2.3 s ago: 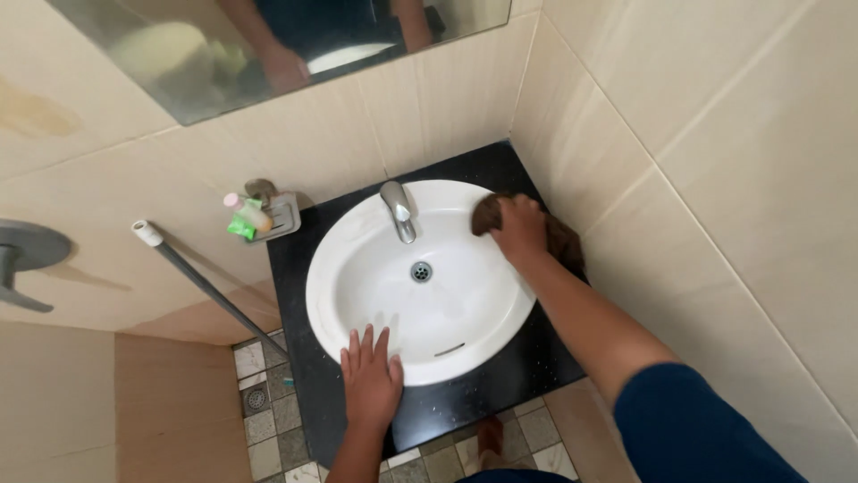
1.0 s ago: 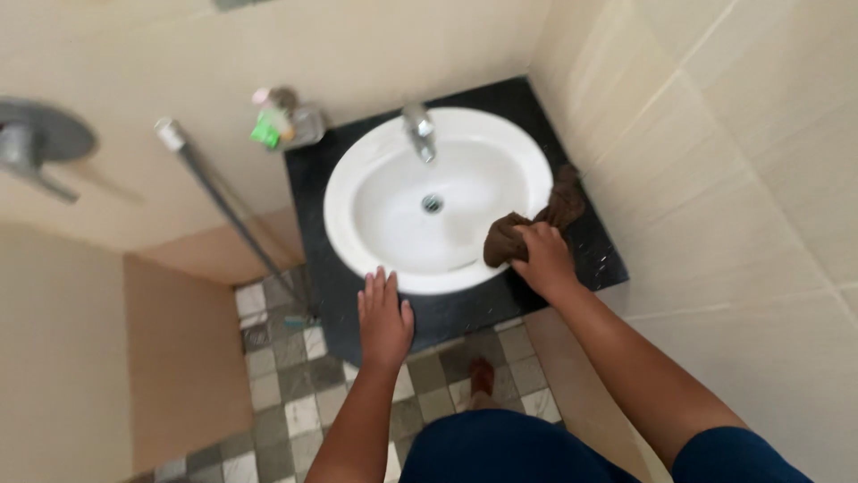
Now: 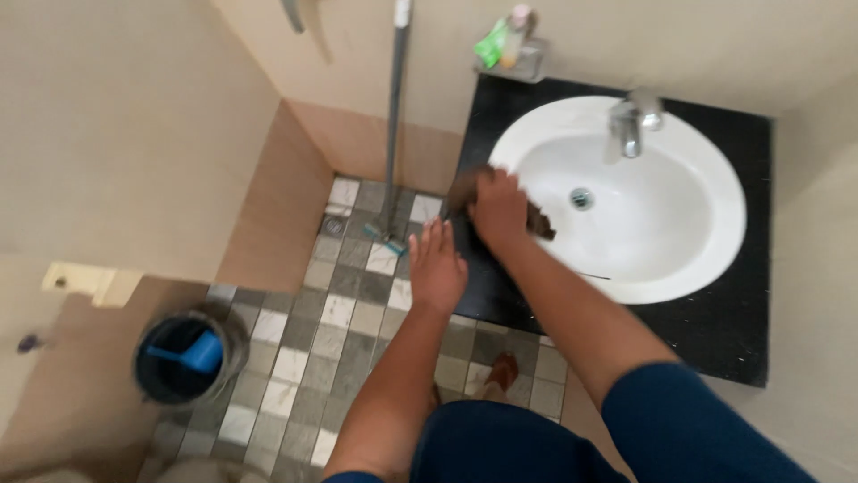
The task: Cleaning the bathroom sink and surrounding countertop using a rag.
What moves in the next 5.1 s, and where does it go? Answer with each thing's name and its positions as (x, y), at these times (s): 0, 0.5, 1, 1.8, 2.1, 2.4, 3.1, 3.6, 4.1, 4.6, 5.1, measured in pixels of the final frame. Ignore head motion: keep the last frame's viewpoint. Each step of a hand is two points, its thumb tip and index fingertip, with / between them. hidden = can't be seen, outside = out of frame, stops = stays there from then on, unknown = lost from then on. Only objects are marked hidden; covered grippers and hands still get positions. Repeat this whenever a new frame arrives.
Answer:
brown rag: (493, 201) (491, 187) (526, 263) (507, 216) (503, 158) (530, 114) (490, 206) (515, 277) (650, 316) (718, 323) (641, 309)
left hand: (458, 260)/(447, 225) (446, 255)/(432, 217) (457, 276)/(456, 237) (466, 242)/(458, 202) (465, 214)/(456, 175) (449, 201)/(438, 167) (429, 204)/(423, 172) (454, 274)/(450, 242) (549, 338)/(551, 299) (574, 354)/(577, 315) (514, 315)/(513, 279)
right hand: (472, 207)/(484, 184) (468, 198)/(476, 173) (503, 296)/(513, 262) (482, 226)/(496, 195) (487, 163)/(508, 142) (507, 108)/(530, 98) (452, 233)/(455, 207) (474, 322)/(483, 290) (623, 352)/(651, 326) (687, 349)/(725, 333) (573, 322)/(600, 292)

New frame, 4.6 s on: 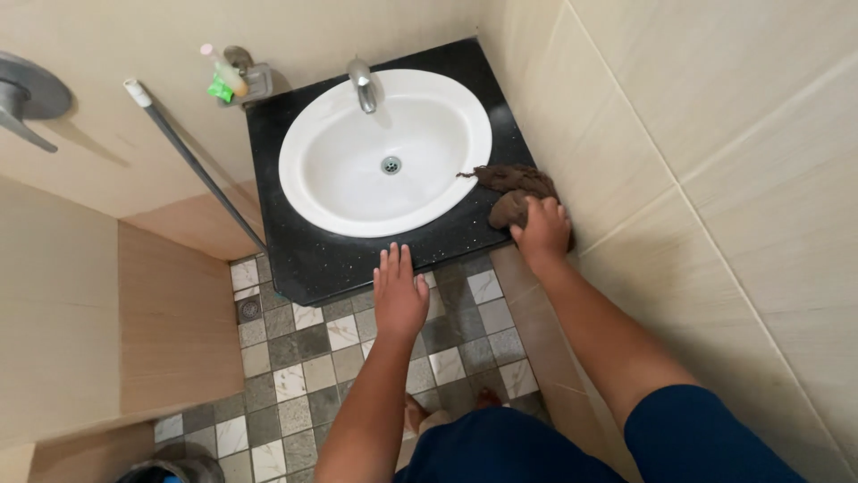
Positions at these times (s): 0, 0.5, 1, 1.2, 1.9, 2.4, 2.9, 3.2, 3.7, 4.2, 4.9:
brown rag: (520, 196) (452, 215) (358, 239) (346, 243) (361, 252) (278, 155) (271, 118) (283, 140) (312, 205) (381, 247) (529, 200)
left hand: (420, 279)/(405, 248) (359, 276)/(343, 248) (281, 287)/(262, 261) (266, 294)/(248, 267) (267, 270)/(257, 249) (251, 214)/(236, 195) (237, 189)/(222, 172) (234, 211)/(221, 193) (261, 250)/(248, 230) (349, 288)/(338, 259) (405, 282)/(391, 254)
right hand: (513, 228)/(529, 201) (413, 256)/(416, 220) (307, 264)/(306, 235) (292, 263)/(294, 232) (307, 284)/(305, 248) (272, 171)/(278, 148) (247, 83)/(256, 61) (251, 147)/(262, 119) (295, 238)/(297, 207) (375, 291)/(373, 259) (524, 229)/(543, 205)

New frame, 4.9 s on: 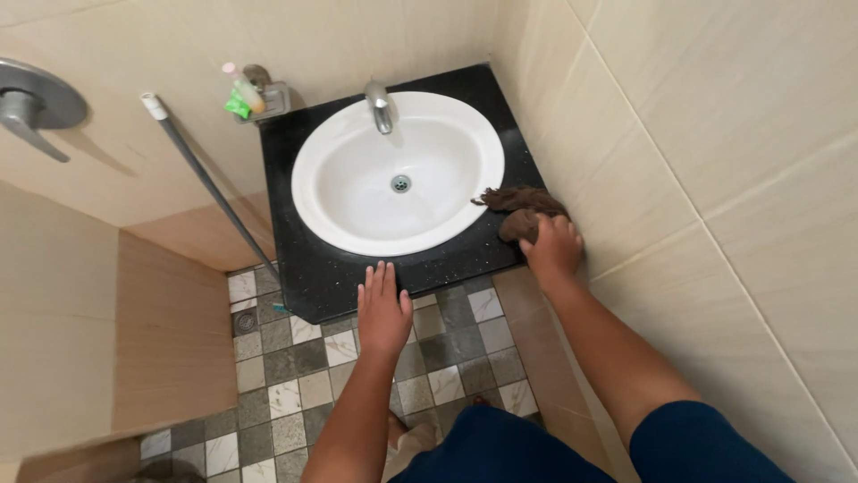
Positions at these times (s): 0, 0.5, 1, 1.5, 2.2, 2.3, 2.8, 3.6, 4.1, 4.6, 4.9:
brown rag: (526, 213) (483, 232) (432, 268) (527, 230) (520, 237) (500, 247) (488, 251) (504, 247) (541, 231) (512, 246) (482, 247)
left hand: (404, 294)/(390, 267) (366, 293)/(350, 267) (355, 307)/(337, 280) (402, 285)/(388, 257) (397, 288)/(382, 259) (397, 290)/(383, 260) (392, 291)/(378, 263) (394, 292)/(381, 263) (398, 293)/(387, 262) (392, 291)/(383, 261) (346, 286)/(338, 258)
right hand: (522, 242)/(540, 218) (438, 267)/(449, 237) (390, 303)/(386, 269) (505, 249)/(515, 221) (481, 262)/(492, 231) (453, 277)/(458, 244) (453, 284)/(458, 248) (455, 268)/(461, 235) (527, 244)/(541, 215) (465, 265)/(477, 234) (433, 269)/(444, 238)

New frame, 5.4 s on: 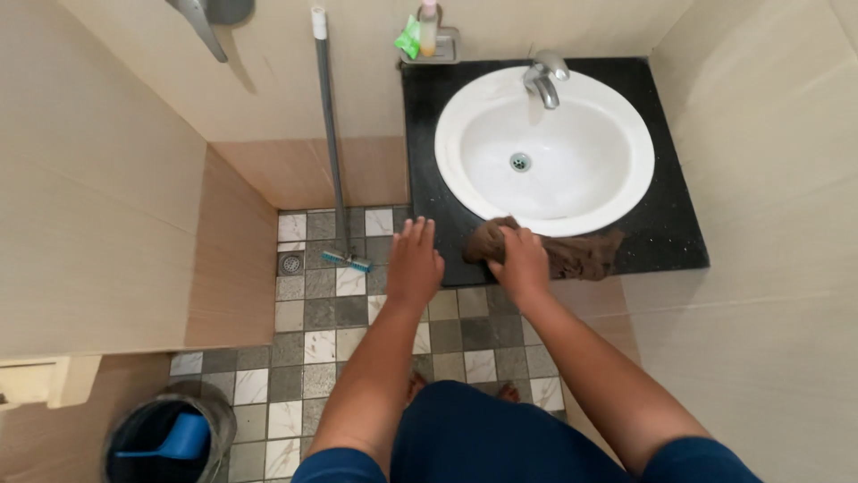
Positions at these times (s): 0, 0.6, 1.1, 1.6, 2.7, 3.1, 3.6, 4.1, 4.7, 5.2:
brown rag: (544, 250) (626, 251) (620, 246) (556, 246) (625, 243) (574, 240) (661, 242) (646, 256) (574, 254) (654, 235)
left hand: (435, 253)/(430, 222) (464, 236)/(464, 204) (481, 235)/(481, 205) (466, 235)/(465, 204) (485, 235)/(485, 204) (477, 234)/(476, 204) (480, 236)/(480, 205) (487, 241)/(488, 210) stops
right hand: (491, 264)/(503, 232) (594, 260)/(620, 235) (586, 256)/(612, 231) (497, 264)/(505, 226) (573, 256)/(594, 226) (515, 249)/(527, 217) (634, 248)/(658, 223) (588, 259)/(608, 231) (551, 270)/(565, 236) (637, 243)/(663, 222)

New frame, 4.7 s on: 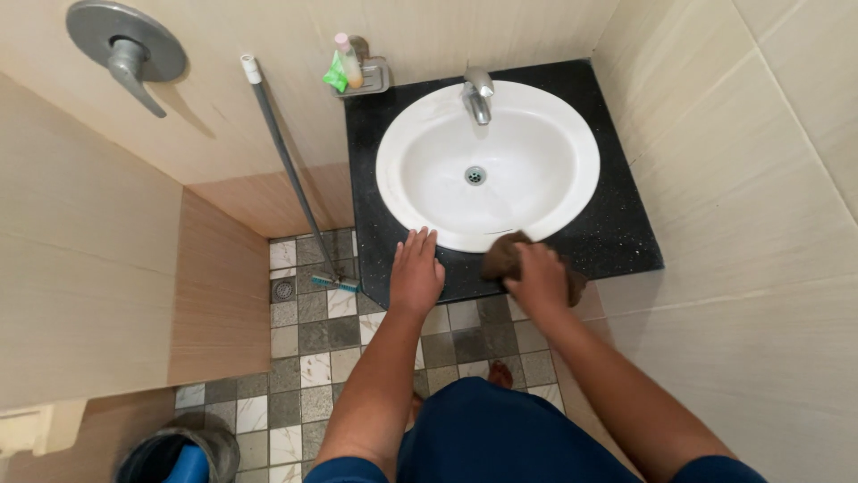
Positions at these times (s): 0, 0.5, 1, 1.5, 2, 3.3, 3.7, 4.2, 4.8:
brown rag: (528, 266) (606, 238) (567, 264) (620, 232) (597, 252) (573, 265) (536, 255) (603, 237) (576, 253)
right hand: (508, 285)/(517, 249) (590, 248)/(614, 224) (532, 274)/(546, 242) (610, 244)/(634, 221) (567, 262)/(585, 233) (528, 280)/(540, 244) (527, 280)/(536, 243) (592, 247)/(615, 224) (548, 263)/(568, 232)

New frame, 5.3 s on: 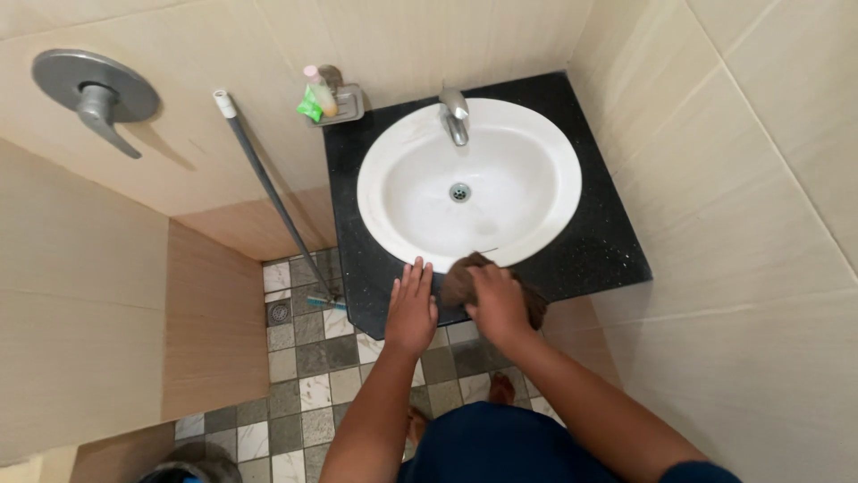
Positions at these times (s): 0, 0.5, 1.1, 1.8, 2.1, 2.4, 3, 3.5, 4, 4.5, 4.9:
brown rag: (488, 286) (591, 242) (572, 260) (549, 261) (600, 243) (581, 267) (523, 275) (593, 253) stops
left hand: (432, 300)/(430, 265) (437, 301)/(430, 264) (435, 298)/(428, 262) (441, 301)/(434, 265) (440, 296)/(433, 267) (441, 299)/(433, 266) (441, 307)/(431, 270) (457, 317)/(439, 272) (454, 310)/(434, 269) (466, 313)/(435, 272) (454, 299)/(438, 271)
right hand: (469, 307)/(471, 270) (583, 255)/(600, 229) (544, 273)/(560, 240) (547, 278)/(558, 243) (593, 257)/(616, 231) (550, 279)/(567, 248) (520, 299)/(531, 265) (584, 269)/(607, 244) (579, 270)/(597, 243) stops

